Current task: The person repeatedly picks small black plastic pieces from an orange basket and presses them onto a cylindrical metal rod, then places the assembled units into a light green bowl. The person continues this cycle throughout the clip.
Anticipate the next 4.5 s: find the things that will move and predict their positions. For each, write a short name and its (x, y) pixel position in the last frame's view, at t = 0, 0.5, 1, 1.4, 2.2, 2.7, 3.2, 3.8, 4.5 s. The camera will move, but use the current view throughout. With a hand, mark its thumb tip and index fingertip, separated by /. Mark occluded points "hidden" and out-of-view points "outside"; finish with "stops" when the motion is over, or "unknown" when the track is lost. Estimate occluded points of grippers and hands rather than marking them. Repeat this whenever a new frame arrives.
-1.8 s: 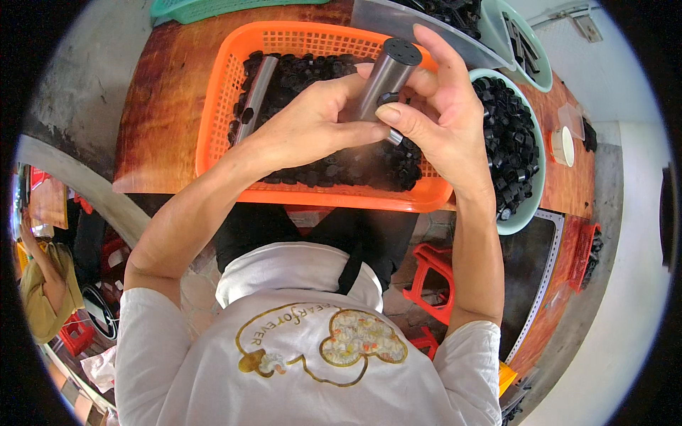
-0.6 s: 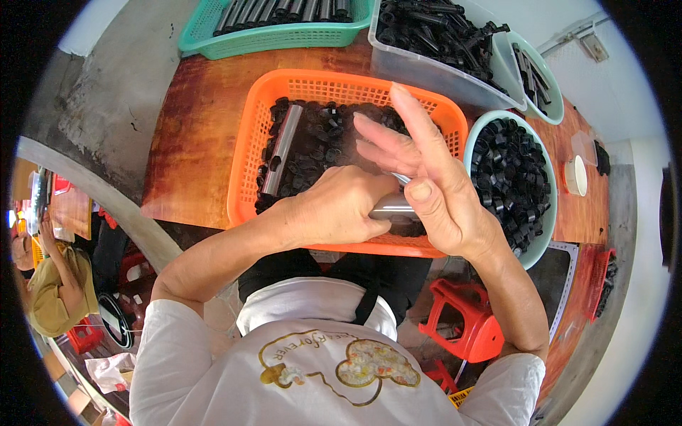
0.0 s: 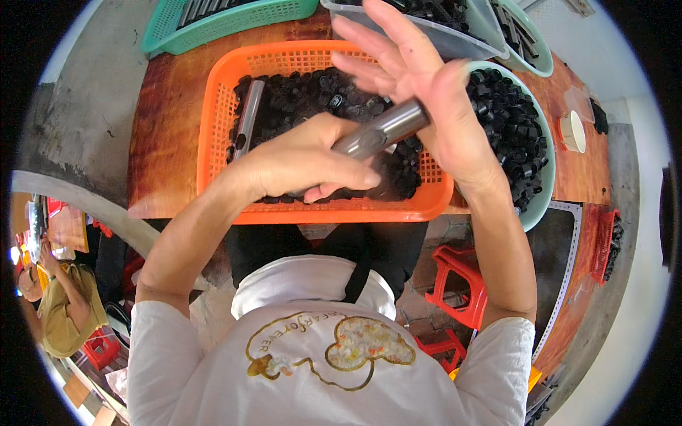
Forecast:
steel tube with black end cap and button: (368, 140) (356, 115) (367, 137) (371, 155) (366, 189) (352, 150) (359, 211) (210, 3) (221, 9)
left hand: (376, 182)/(360, 168) (265, 30)/(358, 39) (322, 103)/(345, 117) (337, 173)/(362, 141) (341, 216)/(365, 161) (297, 165)/(342, 156) (330, 254)/(361, 194) (206, 15)/(208, 34) outside
right hand: (425, 68)/(371, 16) (443, 99)/(444, 53) (585, 157)/(504, 21) (556, 120)/(519, 2) (549, 113)/(434, 38) (554, 143)/outside (464, 302)/(398, 49) (482, 112)/(451, 45) (411, 104)/(415, 56)

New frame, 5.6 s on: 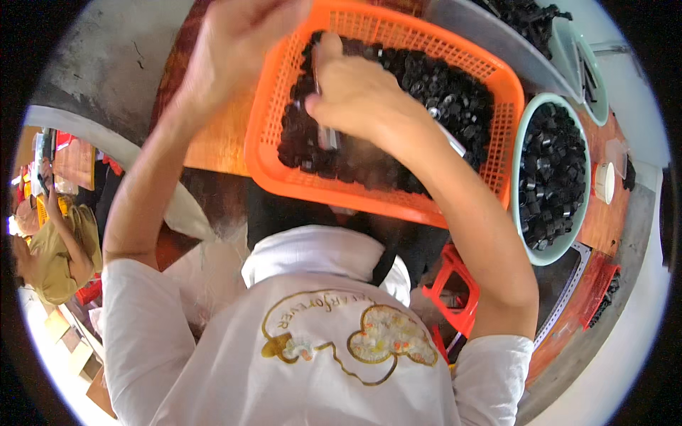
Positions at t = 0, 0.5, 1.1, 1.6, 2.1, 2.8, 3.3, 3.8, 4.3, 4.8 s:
steel tube with side hole: (324, 106) (447, 68) (346, 62) (346, 68) (367, 79) (378, 97) (353, 68) (358, 77) (363, 82) (362, 87)
long black plastic insert: hidden hidden hidden (524, 22) (481, 80) (444, 35) (445, 51) (413, 76) (421, 91) (419, 89)
left hand: (299, 3)/outside (397, 139)/(397, 47) outside/(348, 12) outside/(358, 23) (394, 4)/(400, 19) (438, 75)/(434, 50) outside/(393, 7) (393, 7)/(387, 9) (404, 24)/(393, 17) (398, 23)/(391, 17)
right hand: (314, 99)/(339, 60) (467, 57)/(463, 42) (543, 25)/(544, 30) (511, 15)/(522, 22) (514, 124)/(512, 92) (474, 26)/(456, 18) (452, 60)/(424, 65) (412, 91)/(386, 91) (427, 83)/(398, 113) (424, 78)/(401, 113)

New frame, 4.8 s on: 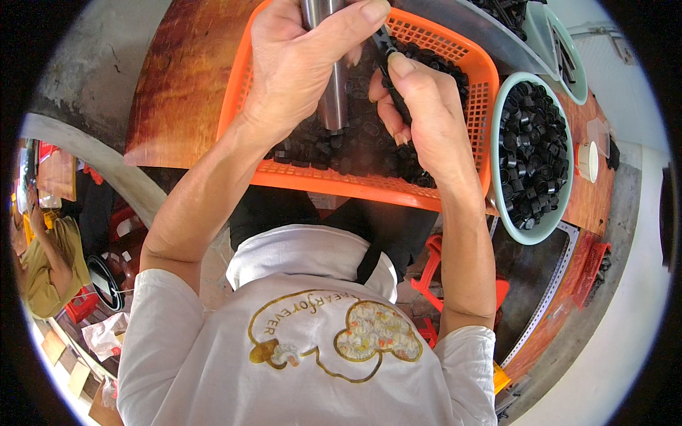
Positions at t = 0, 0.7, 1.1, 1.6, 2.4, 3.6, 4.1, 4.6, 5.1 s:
steel tube with side hole: (330, 66) (332, 58) (304, 45) (274, 33) (320, 44) (337, 47) (330, 50) (331, 54) (322, 33)
long black plastic insert: (389, 66) (389, 70) (388, 70) (369, 78) (357, 106) (365, 107) (365, 113) (370, 124) (362, 111)
right hand: (393, 54)/(373, 94) (395, 68)/(375, 100) (393, 63)/(377, 101) (379, 91)/(376, 126) (362, 89)/(359, 138) (367, 101)/(364, 138) (343, 132)/(347, 100) (340, 140)/(353, 86) (349, 137)/(359, 148)

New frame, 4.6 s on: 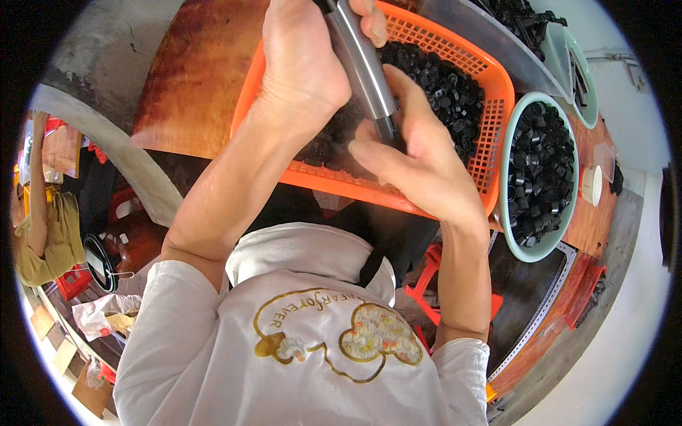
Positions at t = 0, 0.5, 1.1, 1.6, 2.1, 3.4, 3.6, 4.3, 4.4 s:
steel tube with side hole: (359, 55) (351, 33) (350, 33) (359, 39) (369, 55) (382, 59) stops
long black plastic insert: (388, 130) (382, 116) (374, 122) (388, 126) (373, 144) (398, 121) (407, 117) (407, 119) (402, 121)
left hand: outside outside outside outside outside outside stops
right hand: (358, 142)/(373, 90) (367, 140)/(375, 153) (343, 130)/(382, 85) (353, 133)/(411, 63) (353, 175)/(425, 66) (372, 134)/(424, 106) (380, 127)/(427, 107) (376, 133)/(422, 112) (370, 139)/(418, 109)

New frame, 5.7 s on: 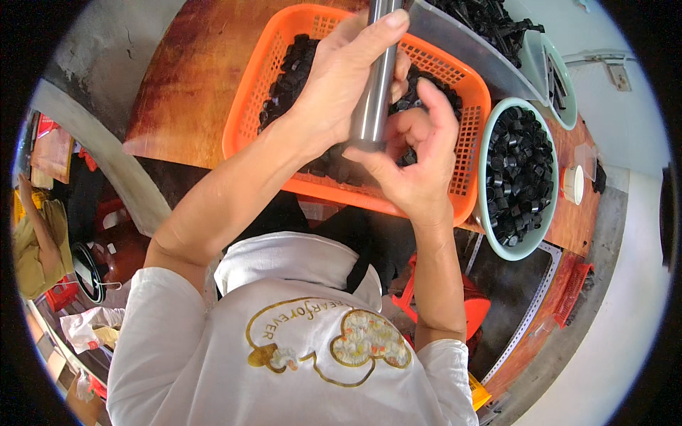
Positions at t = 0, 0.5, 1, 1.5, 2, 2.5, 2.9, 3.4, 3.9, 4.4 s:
steel tube with side hole: (377, 72) (378, 73) (349, 61) (346, 60) (351, 65) (374, 86) (380, 84) (382, 80) (388, 80) (392, 79)
long black plastic insert: (365, 146) (353, 150) (338, 128) (344, 116) (348, 120) (348, 147) (351, 150) (358, 150) stops
small black plastic button: hidden hidden hidden hidden hidden (427, 65) (408, 57) (404, 52) (412, 55) (414, 57)
left hand: (400, 17)/(402, 31) (371, 19)/(421, 44) (343, 15)/(377, 32) (338, 7)/(366, 23) (339, 7)/(364, 25) (374, 22)/(398, 48) (384, 31)/(408, 54) (381, 26)/(403, 43) (384, 27)/(405, 38) (389, 29)/(411, 41)
right hand: (348, 157)/(413, 84) (343, 156)/(381, 105) (467, 138)/(482, 130) (462, 121)/(460, 113) (401, 101)/(408, 94) (436, 60)/(434, 54) (418, 61)/(426, 52) (405, 65)/(412, 54) (409, 65)/(423, 54) (413, 68)/(426, 56)

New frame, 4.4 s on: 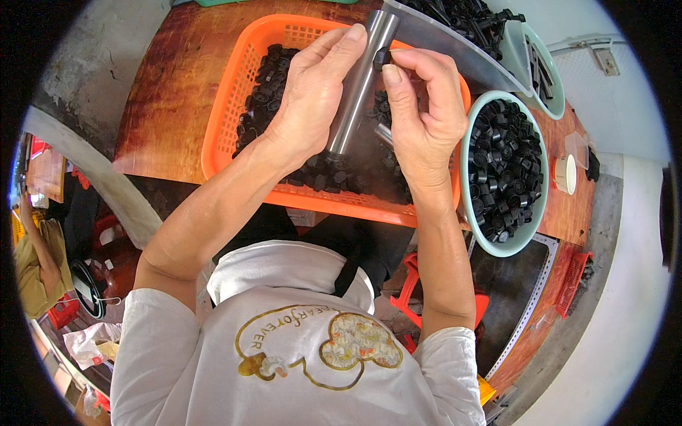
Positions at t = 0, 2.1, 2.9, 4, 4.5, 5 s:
steel tube with side hole: (361, 83) (394, 78) (395, 91) (401, 77) (404, 82) (406, 89)
small black plastic button: (382, 59) (408, 68) (417, 74) (418, 62) (419, 73) (420, 88)
left hand: (354, 32)/(379, 42) (397, 74)/(409, 83) (396, 81)/(405, 69) (406, 88)/(389, 62) (411, 104)/(398, 64) (408, 118)/(400, 75)
right hand: (381, 70)/(394, 56) (423, 62)/(386, 55) (434, 67)/(394, 50) (433, 53)/(382, 50) (439, 63)/(391, 64) (439, 75)/(394, 67)

